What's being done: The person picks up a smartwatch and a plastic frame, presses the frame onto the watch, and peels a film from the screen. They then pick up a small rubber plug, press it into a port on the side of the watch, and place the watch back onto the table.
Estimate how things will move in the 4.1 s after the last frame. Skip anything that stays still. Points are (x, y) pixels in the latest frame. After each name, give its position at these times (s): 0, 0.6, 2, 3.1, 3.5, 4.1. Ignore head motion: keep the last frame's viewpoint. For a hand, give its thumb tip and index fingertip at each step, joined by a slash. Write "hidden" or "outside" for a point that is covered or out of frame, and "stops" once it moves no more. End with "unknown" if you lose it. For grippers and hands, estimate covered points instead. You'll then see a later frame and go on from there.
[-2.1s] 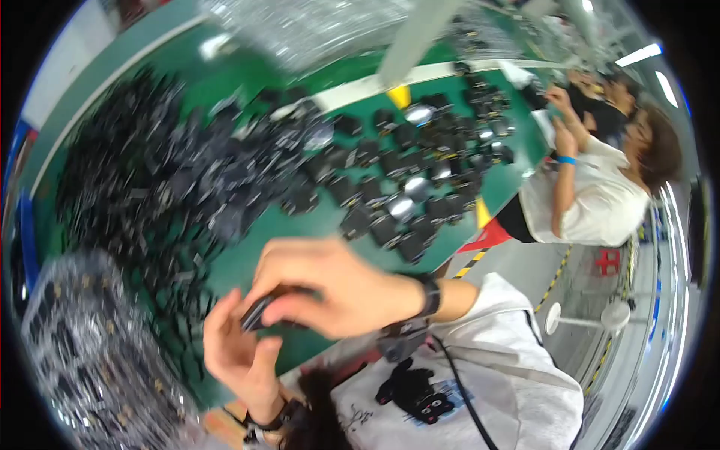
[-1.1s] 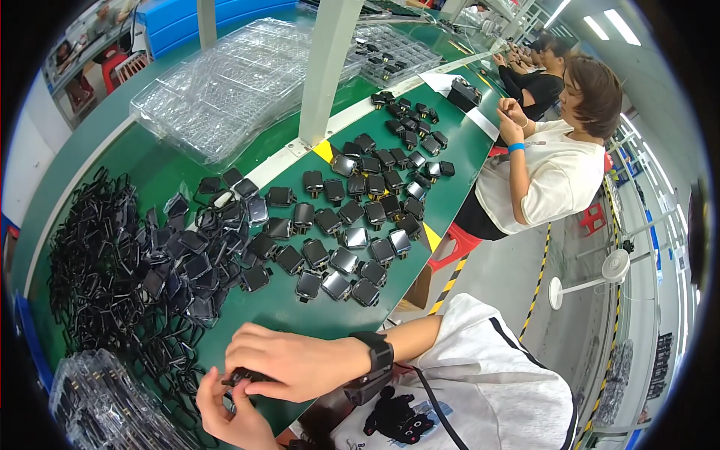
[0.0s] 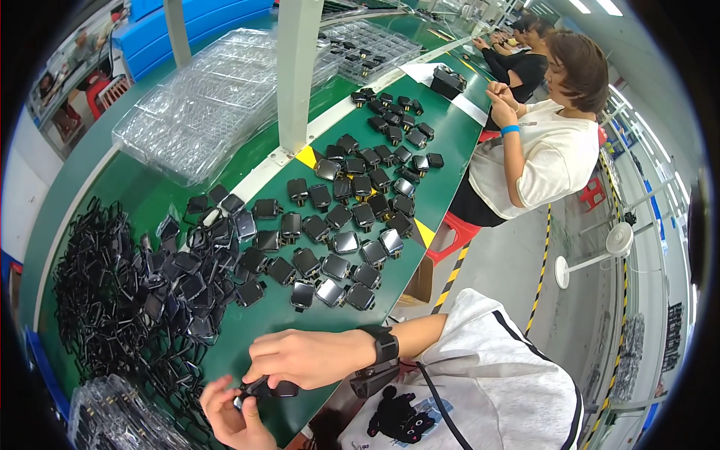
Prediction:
black smartwatch: (246, 396) (274, 375) hidden hidden hidden hidden
black smartwatch: (263, 340) (252, 328) (299, 306) hidden hidden hidden
black smartwatch: hidden hidden hidden (245, 362) (251, 370) (215, 370)
left hand: (244, 397)/(230, 393) (281, 375)/(267, 370) (273, 366)/(251, 335) (255, 369)/(225, 344) (265, 381)/(238, 356) (213, 381)/(197, 355)
right hand: (277, 384)/(254, 381) (287, 369)/(270, 363) (319, 314)/(288, 298) (261, 365)/(224, 354) (253, 364)/(237, 356) (203, 281)/(188, 271)

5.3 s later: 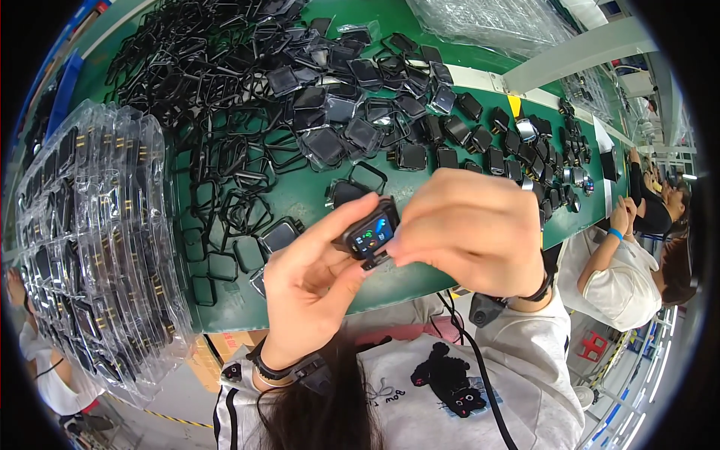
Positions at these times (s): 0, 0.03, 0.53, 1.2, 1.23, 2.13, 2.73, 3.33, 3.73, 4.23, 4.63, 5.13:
black smartwatch: (370, 233) (373, 238) (366, 233) (358, 224) (356, 225) (397, 267) (415, 260) (397, 234) (391, 241) stops
black smartwatch: hidden hidden hidden hidden hidden hidden hidden hidden (361, 160) (325, 153) (354, 165) (363, 180)
dark screen cover: (375, 238) (374, 239) (368, 235) (359, 224) (358, 226) hidden hidden hidden hidden hidden hidden hidden
black plastic frame: hidden hidden hidden hidden hidden hidden hidden hidden hidden (401, 154) (385, 139) (362, 178)
left hand: (365, 265)/(354, 195) (366, 267)/(359, 198) (380, 268)/(357, 184) (354, 241)/(348, 199) (354, 241)/(346, 201) (388, 265)/(373, 241) (400, 268)/(387, 251) (385, 236)/(386, 208) (351, 161)/(353, 120) (317, 154)/(321, 125) (329, 162)/(339, 137) (363, 200)/(363, 153)
right hand: (409, 249)/(404, 244) (409, 249)/(404, 240) (389, 240)/(374, 212) (376, 237)/(359, 202) (375, 235)/(361, 202) (398, 295)/(413, 254) (410, 286)/(420, 252) (435, 180)/(450, 143) (396, 173)/(396, 134) (403, 150)/(396, 140) (419, 142)/(412, 135) (381, 168)/(373, 150)

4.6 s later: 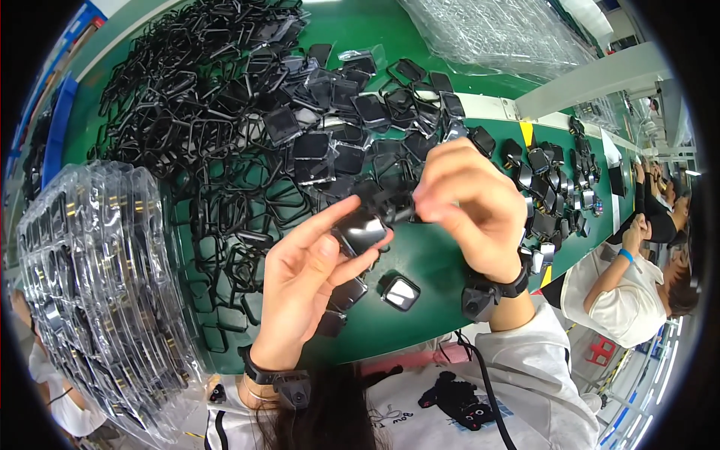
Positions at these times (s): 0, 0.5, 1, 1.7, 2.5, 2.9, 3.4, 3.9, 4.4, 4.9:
black smartwatch: (360, 229) (365, 249) (374, 284) (287, 243) (303, 227) (313, 231) (340, 251) (344, 253) (355, 276) (347, 310)
black plastic frame: (394, 206) (369, 244) hidden hidden hidden hidden hidden hidden hidden hidden
dark screen cover: hidden hidden hidden (373, 201) (382, 272) (381, 284) (345, 249) (348, 251) hidden hidden
left hand: (334, 232)/(343, 193) (370, 266)/(370, 212) (376, 317)/(372, 261) (326, 262)/(274, 194) (317, 242)/(296, 190) (329, 254)/(304, 196) (348, 270)/(333, 206) (347, 267)/(333, 207) (349, 271)/(344, 249) (357, 307)/(343, 283)
right hand: (430, 207)/(423, 203) (389, 236)/(381, 219) (389, 254)/(374, 240) (388, 213)/(357, 183) (404, 274)/(399, 282) (397, 289)/(402, 290) (365, 249)/(355, 217) (360, 265)/(349, 231) (367, 286)/(371, 255) (355, 316)/(364, 289)

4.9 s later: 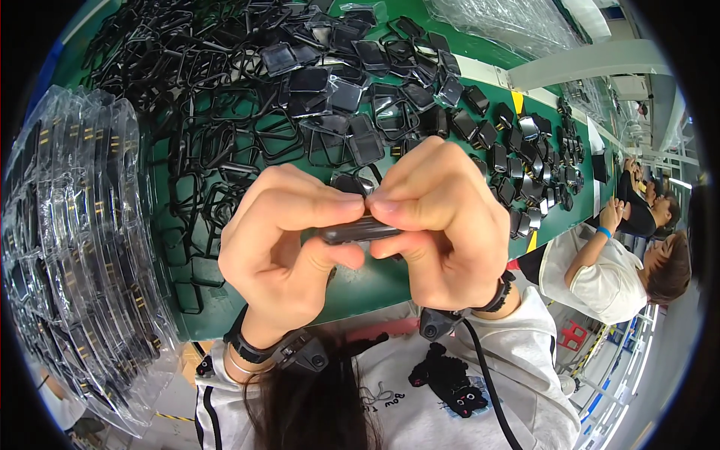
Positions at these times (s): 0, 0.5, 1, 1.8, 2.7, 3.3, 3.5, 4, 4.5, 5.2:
black smartwatch: (360, 232) (380, 223) (388, 236) (438, 210) (429, 214) stops
black smartwatch: hidden hidden hidden hidden (324, 139) (345, 144) (350, 148) (289, 128) (333, 138) (349, 152)
black plastic frame: hidden hidden hidden hidden (392, 118) (381, 131) (349, 149) hidden hidden hidden
dark screen cover: hidden hidden hidden hidden hidden hidden hidden hidden (406, 160) (386, 201)
left hand: (367, 234)/(353, 203) (374, 245)/(360, 194) (373, 228)/(387, 235) (420, 167)/(432, 148) (319, 141)/(315, 119) (352, 168)/(338, 115) (356, 174)/(336, 118) (284, 145)/(267, 101) (334, 160)/(311, 103) (352, 182)/(328, 115)
right hand: (364, 247)/(379, 208) (380, 247)/(390, 208) (378, 260)/(397, 227) (440, 212)/(445, 195) (413, 127)/(413, 120) (408, 133)/(410, 124) (386, 143)/(385, 123) (374, 151)/(353, 123) (406, 148)/(419, 134) (408, 201)/(405, 201)

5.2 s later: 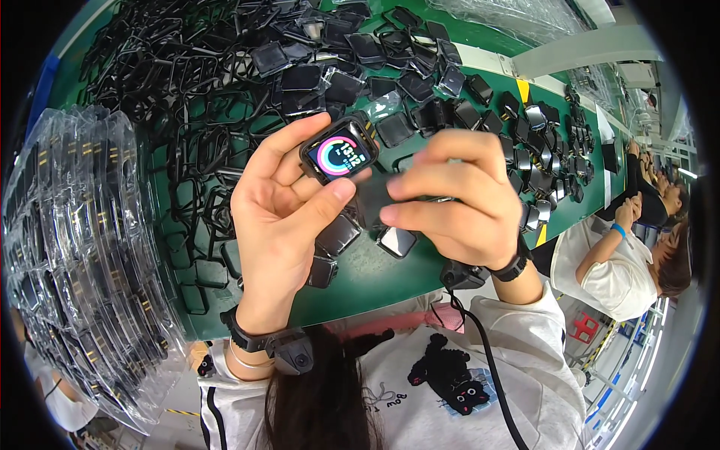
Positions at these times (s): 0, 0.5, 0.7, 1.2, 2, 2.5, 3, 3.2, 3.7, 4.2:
black smartwatch: (339, 152) (365, 171) (361, 176) (382, 218) (369, 265) stops
black smartwatch: hidden hidden hidden hidden hidden hidden (309, 209) (336, 176) (384, 199) (377, 216)
dark screen cover: (380, 200) (367, 172) (361, 176) hidden hidden hidden hidden hidden hidden hidden
black plastic frame: hidden hidden hidden hidden hidden hidden hidden (414, 191) (408, 205) (378, 216)
left hand: (345, 182)/(318, 114) (374, 204)/(357, 129) (372, 203)/(351, 136) (373, 217)/(368, 196) (358, 258)/(364, 241) (450, 267)/(469, 251) (350, 238)/(308, 185) (357, 222)/(315, 139) (388, 226)/(377, 161) (386, 244)/(378, 183)
right hand: (404, 199)/(398, 201) (382, 177)/(383, 141) (375, 176)/(375, 145) (384, 234)/(395, 199) (537, 438)/(576, 446) (499, 377)/(513, 388) (394, 176)/(388, 166) (413, 194)/(408, 185) (408, 196)/(415, 163) (393, 225)/(396, 187)

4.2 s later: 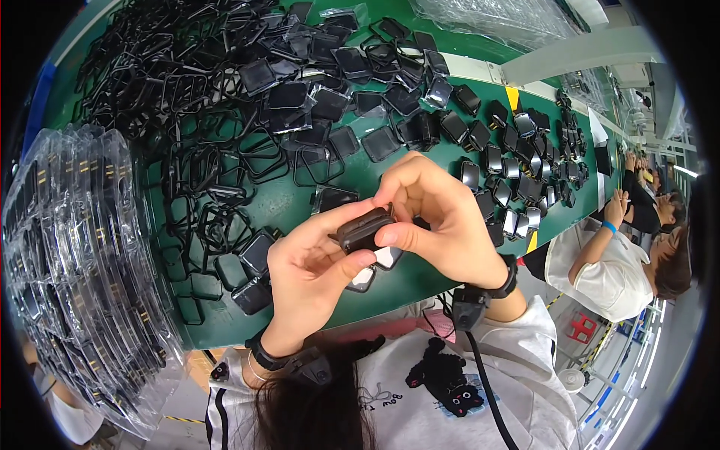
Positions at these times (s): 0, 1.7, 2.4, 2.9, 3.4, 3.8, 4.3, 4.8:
black smartwatch: (363, 229) (370, 219) (374, 237) (420, 290) (447, 279) (451, 260) (442, 256) (431, 252)
left hand: (373, 257)/(364, 198) (376, 246)/(361, 184) (368, 251)/(366, 208) (412, 282)/(409, 274) (440, 282)/(435, 266) (436, 264)/(438, 251) (447, 237)/(455, 218) (419, 241)/(419, 187)
right hand: (378, 239)/(382, 201) (410, 229)/(405, 213) (387, 248)/(389, 218) (414, 305)/(426, 270) (444, 298)/(451, 271) (451, 268)/(458, 247) (428, 179)/(420, 173) (467, 228)/(463, 223)

